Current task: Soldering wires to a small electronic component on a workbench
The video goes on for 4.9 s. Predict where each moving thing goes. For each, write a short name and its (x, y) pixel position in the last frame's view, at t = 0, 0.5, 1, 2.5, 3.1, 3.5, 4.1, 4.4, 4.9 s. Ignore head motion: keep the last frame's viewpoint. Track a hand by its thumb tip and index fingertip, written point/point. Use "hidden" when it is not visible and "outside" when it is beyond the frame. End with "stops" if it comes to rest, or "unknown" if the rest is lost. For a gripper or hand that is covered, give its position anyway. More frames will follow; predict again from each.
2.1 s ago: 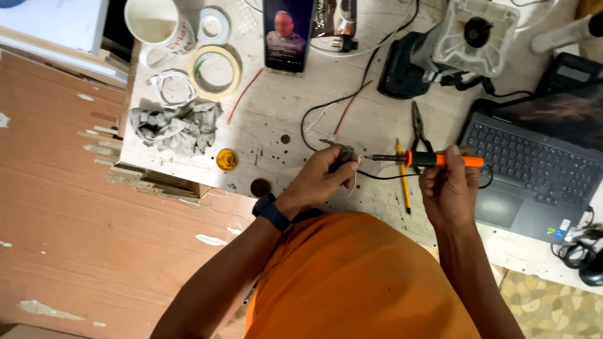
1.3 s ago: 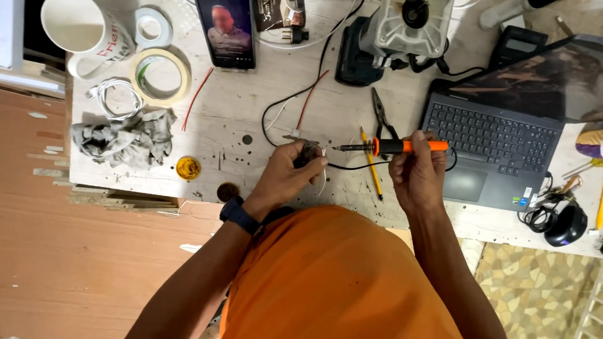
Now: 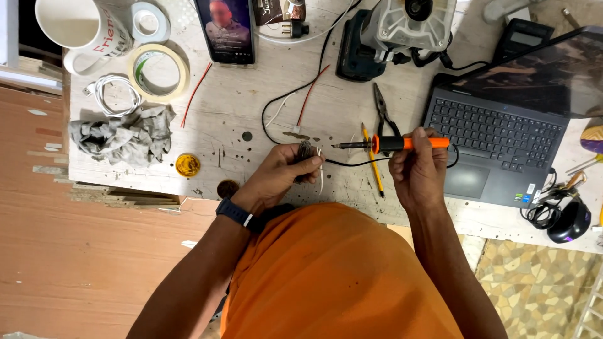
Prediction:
orange and black soldering iron: (391, 144) (391, 144) (390, 143) (213, 192) (210, 195) (250, 161) (404, 146) (389, 143) (376, 134)
coiled bundle of solder wire: (303, 154) (304, 154) (295, 151) (205, 217) (202, 216) (196, 215) (255, 158) (279, 142) (272, 128)
left hand: (323, 157)/(320, 163) (323, 158)/(321, 163) (320, 156)/(318, 155) (227, 210)/(211, 190) (224, 208)/(210, 187) (219, 208)/(203, 185) (268, 154)/(276, 145) (290, 141)/(297, 133) (287, 128)/(288, 119)
right hand: (421, 130)/(415, 139) (420, 130)/(414, 140) (418, 129)/(412, 141) (218, 194)/(211, 190) (214, 202)/(211, 195) (255, 170)/(249, 160) (433, 133)/(432, 150) (414, 128)/(412, 143) (396, 117)/(399, 134)

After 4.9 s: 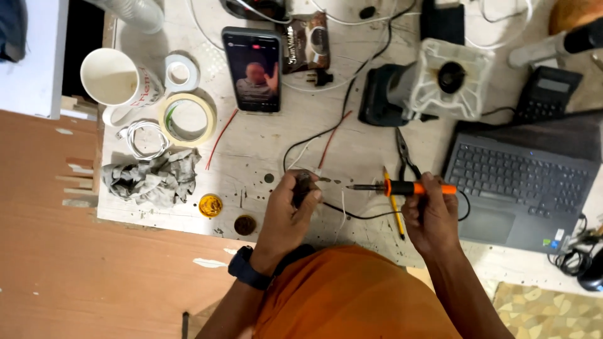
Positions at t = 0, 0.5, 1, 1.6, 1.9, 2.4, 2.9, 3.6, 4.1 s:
orange and black soldering iron: (402, 188) (398, 184) (404, 193) (415, 201) stops
coiled bundle of solder wire: (301, 188) (300, 181) (308, 189) (316, 195) (318, 198) stops
short white wire: (343, 211) (343, 211) (349, 211) (356, 211) (358, 210) stops
left hand: (315, 190)/(316, 179) (311, 184)/(315, 179) (321, 193)/(324, 187) (329, 202)/(331, 193) (331, 204)/(335, 195) (332, 206)/(337, 197) stops
right hand: (424, 172)/(426, 189) (422, 170)/(419, 185) (430, 179)/(425, 193) (441, 186)/(433, 198) (444, 188)/(438, 200) (442, 187)/(433, 199) (437, 185)/(438, 201) stops

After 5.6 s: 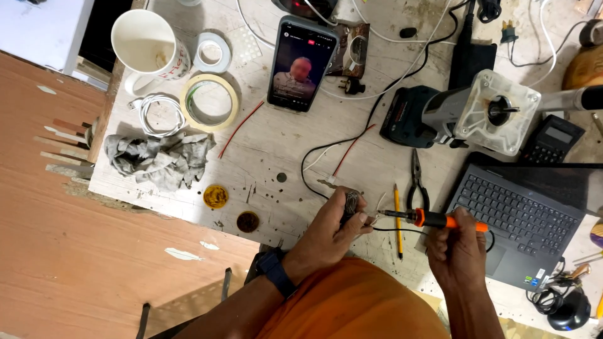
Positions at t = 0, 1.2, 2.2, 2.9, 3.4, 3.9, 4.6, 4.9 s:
right hand: (458, 208)/(455, 225) (457, 209)/(454, 225) (456, 209)/(455, 224) (457, 207)/(453, 224) (461, 208)/(459, 223) (466, 217)/(467, 233) (462, 218)/(461, 229) (462, 217)/(461, 228)

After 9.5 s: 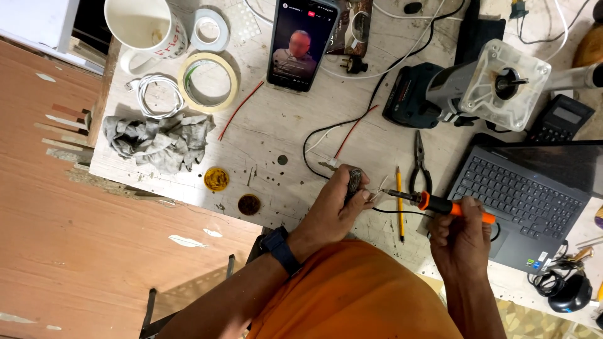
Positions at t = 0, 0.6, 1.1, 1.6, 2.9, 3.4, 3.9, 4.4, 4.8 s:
orange and black soldering iron: (438, 204) (438, 204) (436, 205) (435, 204) (457, 204) (439, 198) (457, 217) (487, 269) outside
coiled bundle of solder wire: (353, 184) (354, 183) (354, 183) (354, 183) (344, 177) (320, 183) (338, 205) (423, 277) outside
short white wire: (374, 197) (374, 197) (373, 197) (372, 197) (369, 195) (357, 217) (368, 234) (453, 300) outside
left hand: (365, 193)/(366, 188) (365, 192)/(367, 188) (366, 193)/(368, 189) (367, 193)/(369, 188) (361, 185)/(359, 179) (345, 192)/(333, 178) (369, 225)/(349, 200) (453, 305)/(438, 277) outside
right hand: (464, 198)/(467, 210) (465, 198)/(468, 210) (462, 199)/(465, 210) (462, 198)/(466, 210) (482, 200)/(477, 212) (456, 195)/(447, 199) (468, 210)/(459, 214) (489, 262)/(475, 264) (533, 314)/(519, 308)

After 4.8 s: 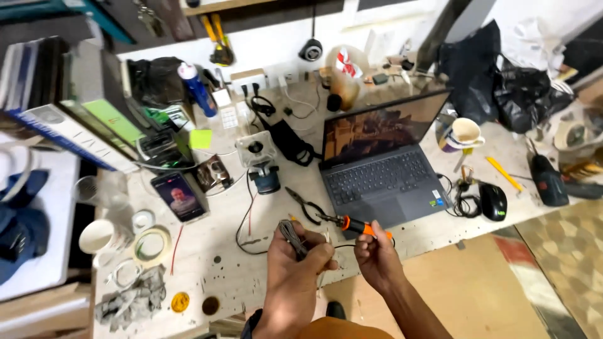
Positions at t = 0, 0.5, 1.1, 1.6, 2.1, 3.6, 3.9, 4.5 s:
orange and black soldering iron: (356, 226) (330, 241) (283, 245) (285, 232) (282, 237) (276, 245) stops
coiled bundle of solder wire: (293, 239) (241, 304) outside outside outside outside outside (120, 321)
short white wire: (326, 247) (286, 286) outside outside outside (209, 321) (209, 323) (218, 337)
left hand: (329, 244)/(306, 233) (289, 291)/(253, 298) outside outside outside (210, 332)/outside (202, 337)/outside (135, 320)/(131, 314)
right hand: (374, 222)/(369, 226) (346, 233)/(346, 242) (304, 233)/(293, 242) (303, 229)/(292, 234) (307, 235)/(293, 240) (214, 325)/(212, 328) (215, 321)/(212, 325) (234, 321)/(235, 328)

